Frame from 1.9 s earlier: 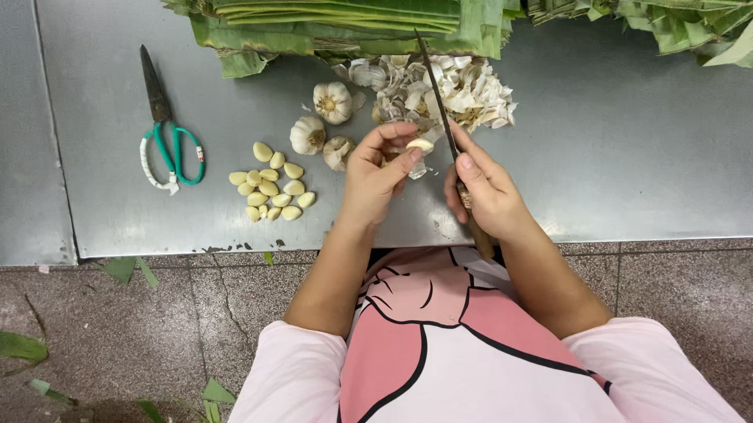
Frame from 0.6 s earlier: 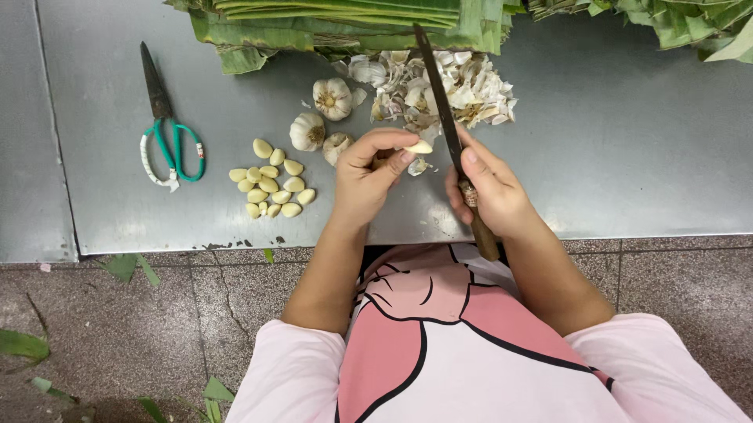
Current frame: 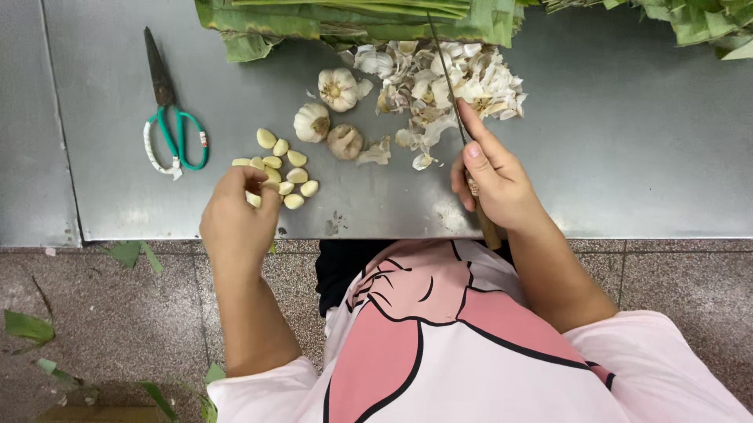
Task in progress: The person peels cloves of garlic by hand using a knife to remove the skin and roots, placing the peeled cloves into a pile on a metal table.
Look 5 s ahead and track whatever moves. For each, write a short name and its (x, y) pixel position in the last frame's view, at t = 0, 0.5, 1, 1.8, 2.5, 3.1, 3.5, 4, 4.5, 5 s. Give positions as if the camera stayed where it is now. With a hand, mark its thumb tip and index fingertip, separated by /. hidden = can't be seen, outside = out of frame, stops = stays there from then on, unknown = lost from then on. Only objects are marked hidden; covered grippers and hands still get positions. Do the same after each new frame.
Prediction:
long knife with wooden handle: (462, 129) (470, 121) (489, 117) (441, 144) (430, 154) (436, 147) (441, 141) (441, 147) (479, 117) (450, 147)
plump garlic clove: (376, 153) (376, 153) (392, 143) (421, 124) (426, 130) (419, 134) (424, 136) (423, 137) (416, 138) (421, 129)
left hand: (271, 186)/(259, 180) (380, 186)/(369, 176) (432, 170)/(427, 161) (419, 133)/(420, 108) (420, 150)/(419, 117) (425, 145)/(415, 124) (427, 146)/(418, 125) (428, 149)/(419, 126) (421, 156)/(417, 119) (419, 144)/(417, 120)
right hand: (469, 146)/(460, 105) (483, 139)/(473, 104) (499, 130)/(477, 107) (454, 169)/(442, 120) (441, 183)/(443, 125) (447, 172)/(444, 121) (448, 165)/(444, 120) (453, 171)/(441, 130) (483, 123)/(478, 86) (461, 161)/(455, 107)

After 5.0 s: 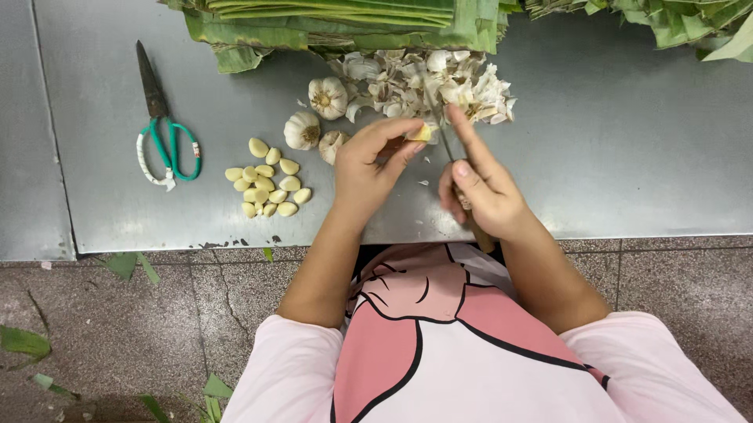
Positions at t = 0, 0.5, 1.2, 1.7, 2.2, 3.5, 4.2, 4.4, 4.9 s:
long knife with wooden handle: (448, 150) (441, 144) (434, 147) (454, 135) (480, 115) (420, 157) (444, 145) (438, 150) (460, 132)
plump garlic clove: (420, 133) (417, 131) (417, 138) (418, 143) (435, 195) (420, 139) (419, 134) stops
left hand: (418, 147)/(416, 123) (424, 143)/(415, 121) (420, 145)/(415, 122) (417, 158)/(416, 129) (432, 201)/(438, 188) (413, 161)/(419, 129) (410, 145)/(411, 122) (409, 141)/(410, 121) (412, 141)/(420, 109)
right hand: (459, 163)/(453, 111) (452, 163)/(438, 126) (441, 169)/(439, 123) (474, 145)/(444, 123) (495, 126)/(476, 97) (433, 188)/(435, 127) (461, 170)/(438, 127) (449, 175)/(440, 123) (474, 156)/(452, 119)

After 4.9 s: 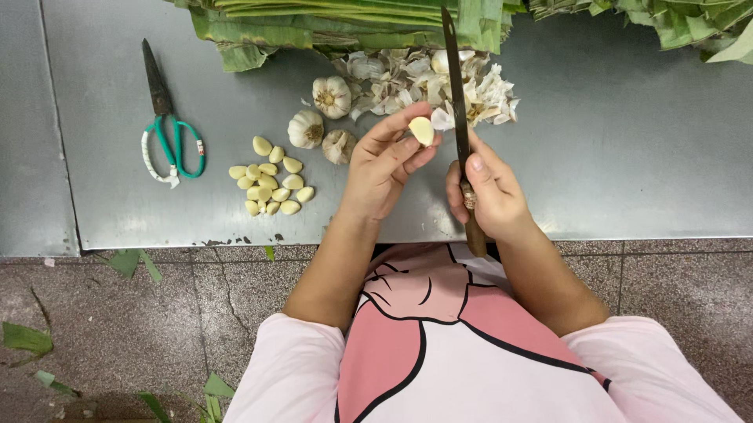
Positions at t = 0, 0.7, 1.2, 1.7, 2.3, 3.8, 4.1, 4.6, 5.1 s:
long knife with wooden handle: (461, 132) (427, 150) (449, 148) (455, 147) (449, 147) (435, 155) (453, 143) (452, 151) (475, 112)
plump garlic clove: (421, 130) (420, 131) (415, 139) (412, 137) (420, 143) (421, 140) (426, 148) (404, 154) hidden
left hand: (413, 141)/(421, 109) (417, 149)/(408, 108) (413, 155)/(409, 128) (413, 153)/(409, 124) (422, 159)/(417, 133) (407, 139)/(415, 126) (406, 141)/(424, 132) (390, 154)/(393, 124) (268, 193)/(255, 179)
right hand: (475, 156)/(453, 119) (439, 179)/(439, 126) (466, 167)/(437, 122) (463, 165)/(454, 119) (465, 170)/(444, 127) (450, 181)/(440, 133) (472, 166)/(450, 131) (463, 163)/(445, 124) (490, 123)/(471, 96)

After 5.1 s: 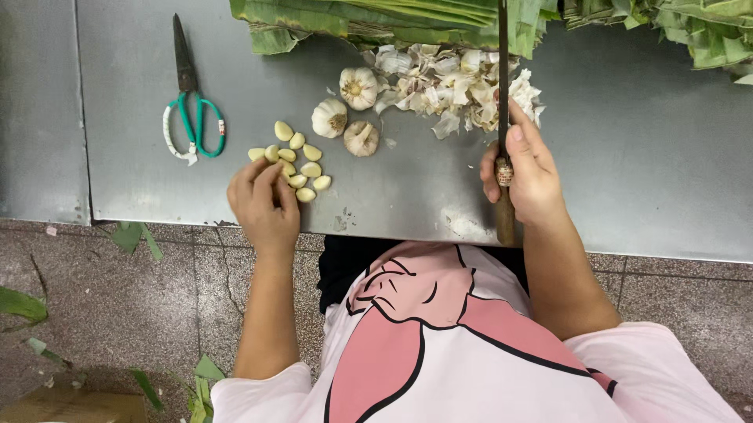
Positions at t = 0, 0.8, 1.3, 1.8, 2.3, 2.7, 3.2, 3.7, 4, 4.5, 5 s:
long knife with wooden handle: (504, 114) (510, 115) (514, 124) (502, 128) (488, 137) (449, 162) (440, 173) (439, 179) (435, 180) (454, 167) (445, 156)
large white garlic bulb: (359, 88) (359, 88) (383, 86) (407, 83) (424, 77) (437, 133) (436, 142) (431, 148) (434, 147) (439, 137) (440, 120)
left hand: (284, 177)/(274, 162) (438, 180)/(445, 151) (378, 100)/(368, 58) (394, 98)/(392, 54) (431, 107)/(409, 54) (413, 98)/(448, 114) (426, 105)/(451, 127) (426, 111)/(450, 132) (426, 113)/(449, 136) (423, 106)/(452, 124) (427, 105)/(443, 104)
right hand: (519, 126)/(500, 98) (517, 134)/(499, 106) (502, 140)/(497, 107) (497, 150)/(509, 106) (493, 158)/(489, 115) (466, 195)/(471, 128) (456, 205)/(474, 130) (454, 209)/(465, 133) (452, 210)/(473, 132) (473, 200)/(474, 130) (442, 183)/(471, 115)

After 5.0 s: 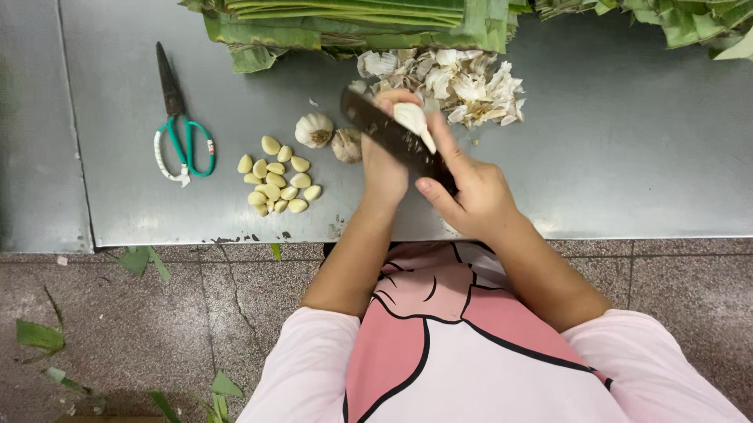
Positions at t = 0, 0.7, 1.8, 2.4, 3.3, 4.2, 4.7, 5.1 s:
long knife with wooden handle: (421, 159) (437, 159) (413, 167) (407, 180) (431, 174) (433, 139) (398, 154) (397, 146)
large white garlic bulb: (412, 125) (400, 160) (398, 135) (403, 147) (426, 139) (415, 121) (387, 124) (386, 127)
left hand: (398, 111)/(415, 108) (396, 133)/(420, 140) (376, 106)/(409, 109) (388, 120)/(413, 127) (414, 96)/(436, 118) (381, 100)/(416, 102) (374, 99)/(398, 112) (369, 113)/(387, 108)
right hand: (421, 185)/(441, 117) (465, 168)/(440, 195) (427, 193)/(434, 122) (422, 205)/(431, 130) (447, 199)/(450, 119) (442, 166)/(452, 99) (409, 176)/(416, 106) (406, 164)/(411, 110)

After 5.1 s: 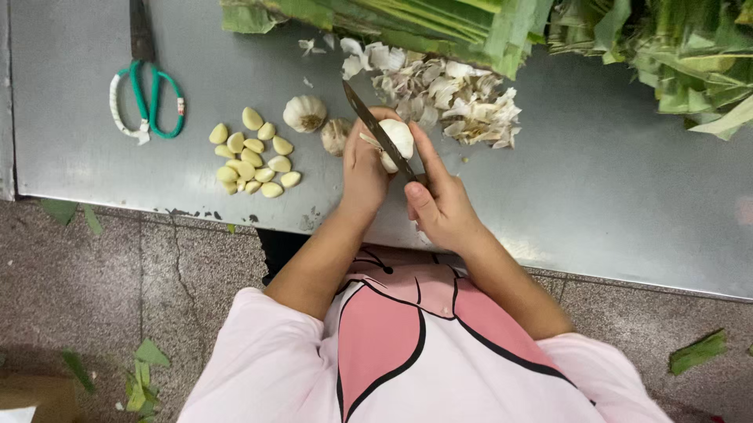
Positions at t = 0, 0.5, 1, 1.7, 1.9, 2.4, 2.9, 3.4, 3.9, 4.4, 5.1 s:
long knife with wooden handle: (400, 162) (427, 150) (456, 148) (458, 156) (457, 173) (453, 164) (464, 155) (488, 151) (497, 144) (504, 142) (432, 181)
large white garlic bulb: (395, 143) (399, 143) (414, 161) (441, 165) (441, 165) (441, 165) (441, 165) (441, 165) (441, 165) (446, 160) (423, 135)
slender garlic clove: hidden hidden (440, 142) (425, 138) (434, 153) (442, 149) (439, 141) (413, 150) hidden hidden hidden
left hand: (375, 124)/(394, 121) (368, 131)/(397, 124) (410, 143)/(417, 133) (425, 152)/(421, 135) (427, 164)/(428, 145) (435, 160)/(433, 146) (431, 155)/(432, 134) (403, 154)/(414, 132) (281, 182)/(287, 164) (424, 179)/(449, 161) (386, 115)/(419, 114)
right hand: (408, 183)/(417, 128) (437, 157)/(417, 117) (475, 137)/(452, 193) (468, 160)/(449, 136) (462, 179)/(445, 149) (472, 183)/(446, 144) (484, 169)/(447, 149) (514, 156)/(469, 141) (505, 151)/(501, 114) (511, 153)/(514, 113) (445, 209)/(439, 152)

